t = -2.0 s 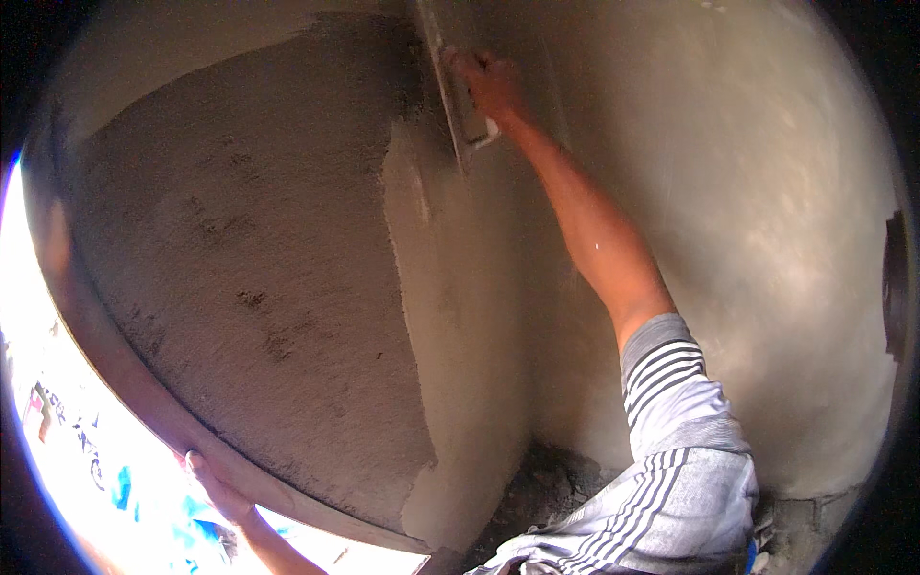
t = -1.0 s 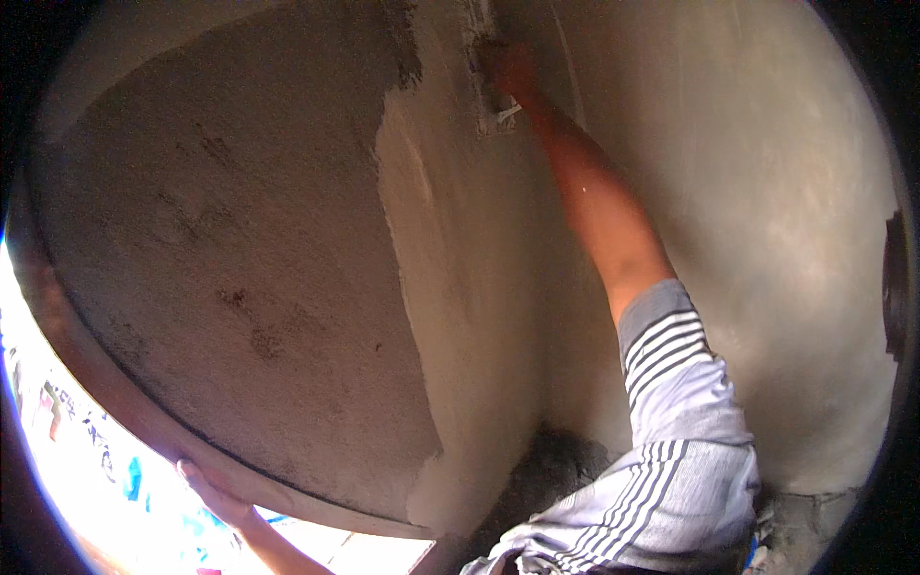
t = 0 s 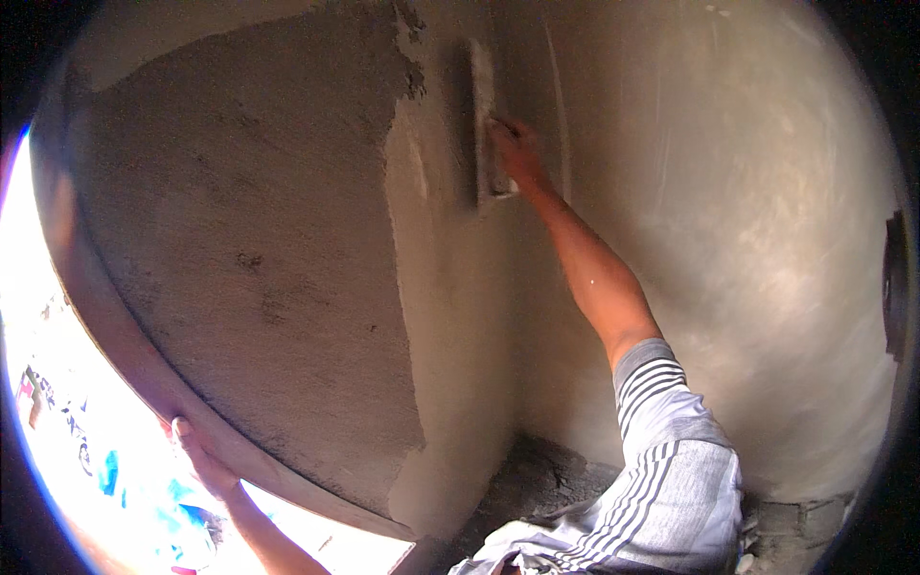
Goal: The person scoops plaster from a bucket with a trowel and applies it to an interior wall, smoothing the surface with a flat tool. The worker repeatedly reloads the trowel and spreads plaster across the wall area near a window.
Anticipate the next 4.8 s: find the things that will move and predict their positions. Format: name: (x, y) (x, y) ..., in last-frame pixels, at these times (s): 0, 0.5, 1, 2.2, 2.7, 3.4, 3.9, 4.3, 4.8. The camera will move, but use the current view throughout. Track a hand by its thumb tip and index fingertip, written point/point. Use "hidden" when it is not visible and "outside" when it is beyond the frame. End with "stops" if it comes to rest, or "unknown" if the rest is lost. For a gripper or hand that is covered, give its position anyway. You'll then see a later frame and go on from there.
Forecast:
flat rectangular plastering float: (484, 126) (446, 161) (487, 91) (441, 147) (494, 16) (450, 33) (488, 10) (423, 25) (469, 14)
left hand: (168, 430)/(160, 415) (163, 436)/(156, 422) (164, 455)/(159, 438) (161, 444)/(154, 432) (169, 472)/(162, 450) (176, 434)/(171, 419) (191, 410)/(188, 395) (183, 425)/(180, 412) (179, 426)/(176, 413)
right hand: (478, 130)/(483, 128) (456, 156)/(457, 145) (491, 82)/(499, 87) (462, 129)/(459, 135) (497, 3)/(495, 12) outside (491, 1)/outside (427, 8)/outside (479, 7)/(471, 6)

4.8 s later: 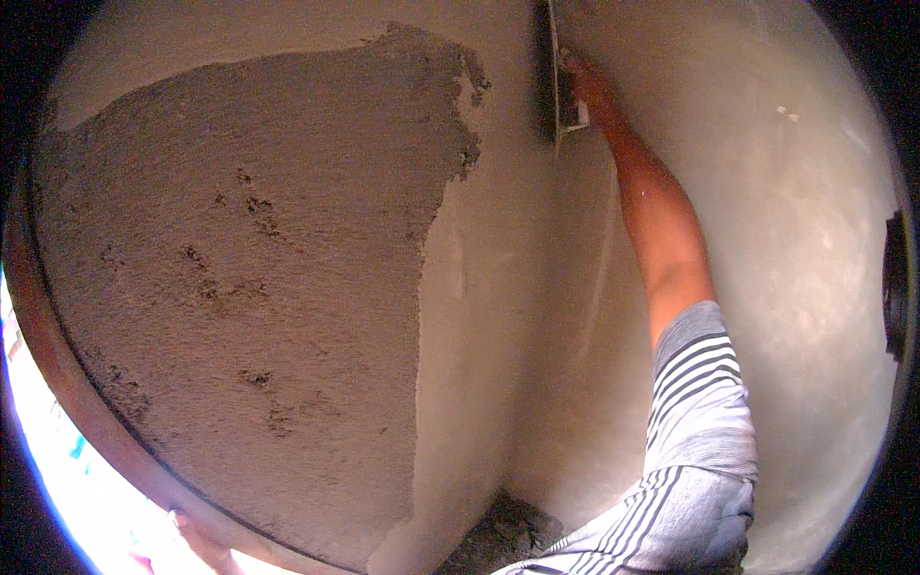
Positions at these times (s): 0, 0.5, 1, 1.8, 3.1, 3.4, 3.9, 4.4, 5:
flat rectangular plastering float: (556, 72) (428, 91) (541, 129) (492, 208) (475, 288) (430, 313) (514, 308) (449, 324) (448, 330)
left hand: (167, 513)/(160, 486) (151, 483)/(148, 457) (153, 472)/(156, 445) (211, 394)/(193, 342) (175, 419)/(163, 392) (170, 411)/(162, 390) (191, 409)/(180, 376) (183, 409)/(170, 377) (180, 412)/(170, 380)
right hand: (571, 66)/(559, 62) (449, 78)/(456, 75) (543, 125)/(549, 130) (499, 219)/(501, 219) (482, 304)/(480, 300) (448, 332)/(450, 322) (522, 307)/(517, 307) (453, 350)/(461, 341) (455, 335)/(458, 327)

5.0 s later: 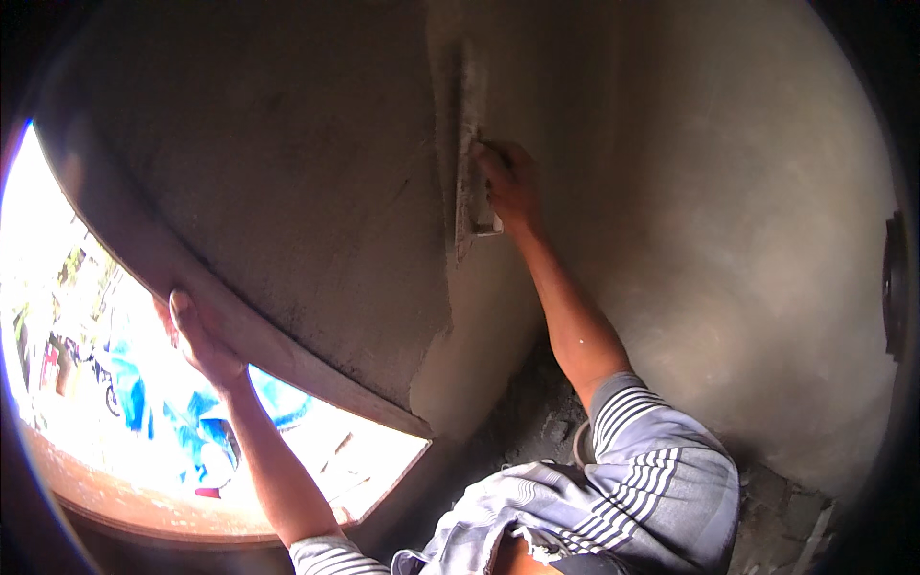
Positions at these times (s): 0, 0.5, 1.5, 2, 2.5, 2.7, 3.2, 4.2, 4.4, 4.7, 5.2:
flat rectangular plastering float: (470, 149) (394, 197) (499, 428) (479, 463) (519, 473) (506, 476) (495, 481) (497, 476) (516, 473) (526, 464) (541, 451)
left hand: (169, 298)/(164, 272) (173, 288)/(173, 261) (262, 428)/(264, 398) (467, 481)/(481, 484) (517, 493)/(522, 487) (493, 484)/(501, 484) (486, 486)/(489, 485) (488, 484)/(491, 483) (506, 479)/(510, 479) (516, 469)/(522, 471) (524, 455)/(534, 460)
right hand: (478, 153)/(482, 147) (418, 229)/(427, 204) (510, 423)/(497, 414) (490, 460)/(479, 457) (532, 473)/(525, 472) (579, 469)/(580, 470) (599, 472)/(602, 469) (601, 467)/(607, 467) (596, 468)/(603, 471) (585, 467)/(586, 474) (591, 473)/(586, 476)

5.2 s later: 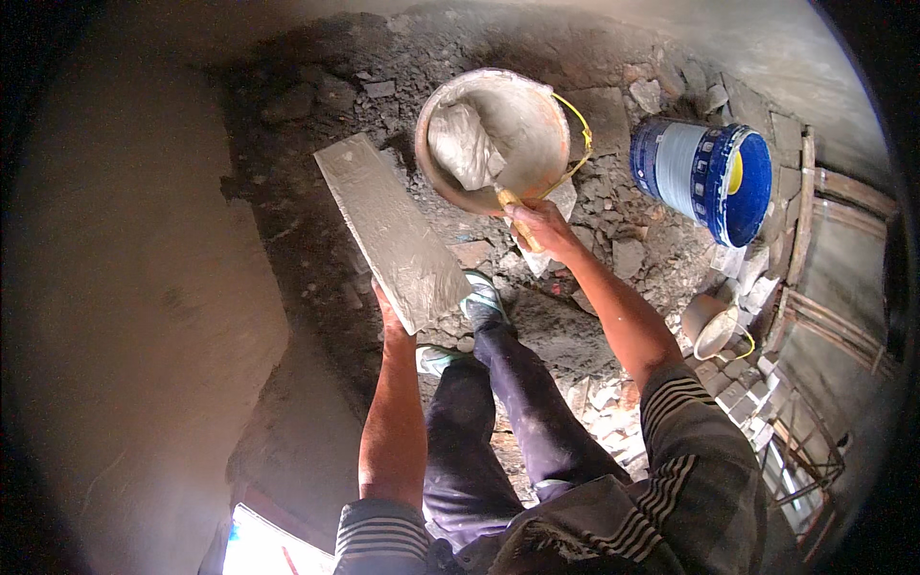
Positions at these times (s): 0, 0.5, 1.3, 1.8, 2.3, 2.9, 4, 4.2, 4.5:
flat rectangular plastering float: (391, 233) (429, 182) (463, 175) (436, 206) (361, 490) hidden hidden hidden hidden
wooden-handled scooping trowel: (494, 184) (516, 205) (519, 211) (525, 168) (541, 199) stops
left hand: (370, 273)/(394, 252) (414, 210)/(435, 198) (445, 225)/(461, 206) (444, 258)/(451, 234) (394, 531)/(368, 469) unknown
right hand: (508, 208)/(503, 214) (534, 258)/(533, 233) (517, 241)/(530, 208) (533, 212)/(542, 182) (430, 499)/(368, 503) unknown

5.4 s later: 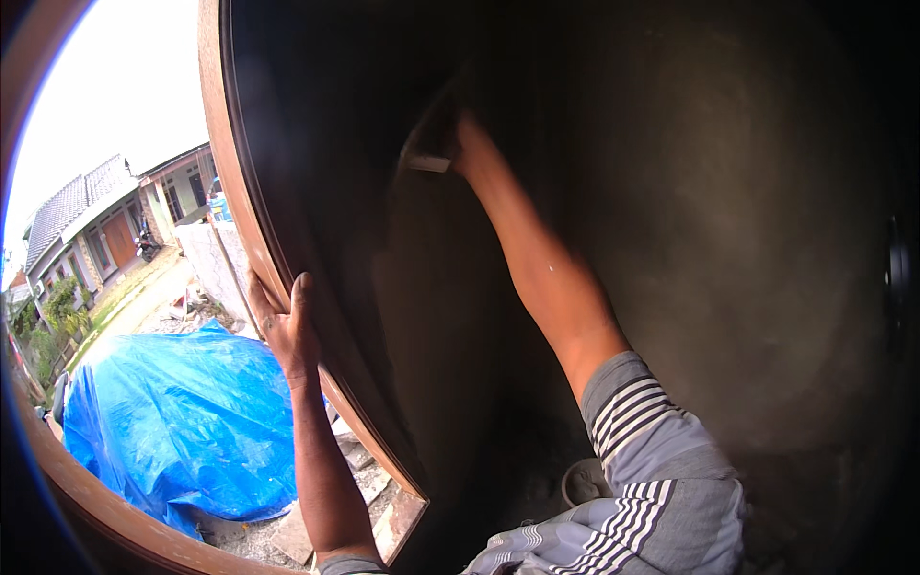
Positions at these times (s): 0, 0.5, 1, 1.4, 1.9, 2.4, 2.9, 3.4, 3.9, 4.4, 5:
flat rectangular plastering float: (428, 126) (413, 206) (391, 224) (471, 229) (364, 288) (449, 307) (432, 285) (381, 366) (404, 362) (441, 341) (409, 381)
right hand: (456, 108)/(439, 107) (431, 218)/(431, 202) (428, 258)/(430, 235) (467, 248)/(473, 229) (380, 314)/(387, 296) (447, 328)/(451, 311) (435, 304)/(440, 286) (399, 394)/(407, 376) (411, 388)/(425, 370) (434, 363)/(444, 348) (425, 414)/(437, 399)

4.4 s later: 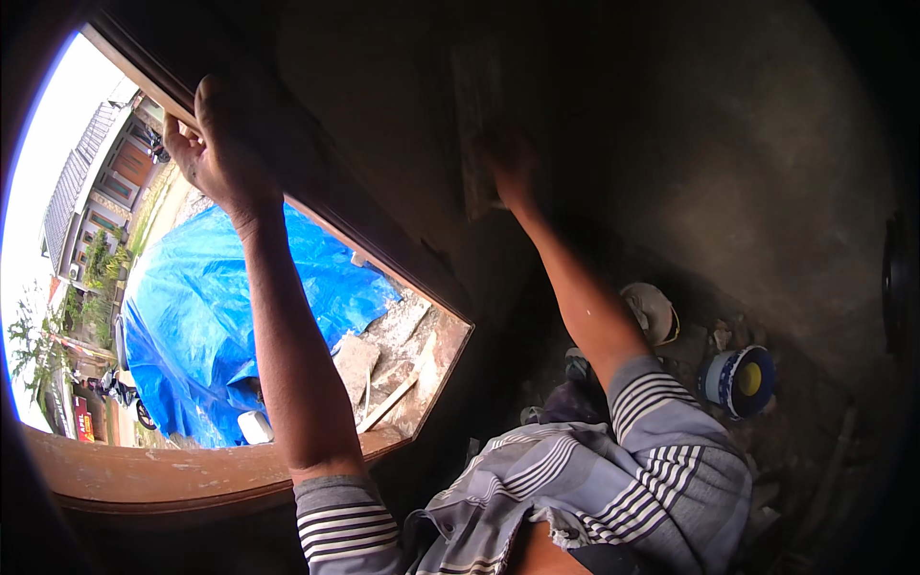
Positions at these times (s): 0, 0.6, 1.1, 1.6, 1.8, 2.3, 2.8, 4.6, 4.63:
flat rectangular plastering float: (480, 126) (444, 181) (437, 229) (450, 248) (435, 246) (516, 158) (415, 198) (499, 263) (496, 264)
left hand: (205, 83)/(187, 90) (215, 108)/(181, 98) (248, 109)/(181, 88) (247, 98)/(190, 73) (238, 107)/(182, 79) (238, 104)/(184, 79) (231, 105)/(180, 82) (238, 96)/(191, 88) (243, 98)/(191, 85)
right hand: (472, 157)/(486, 136) (466, 222)/(481, 201) (457, 260)/(471, 240) (461, 274)/(474, 258) (450, 276)/(464, 256) (502, 196)/(516, 177) (450, 239)/(465, 215) (510, 266)/(513, 258) (503, 269)/(507, 261)

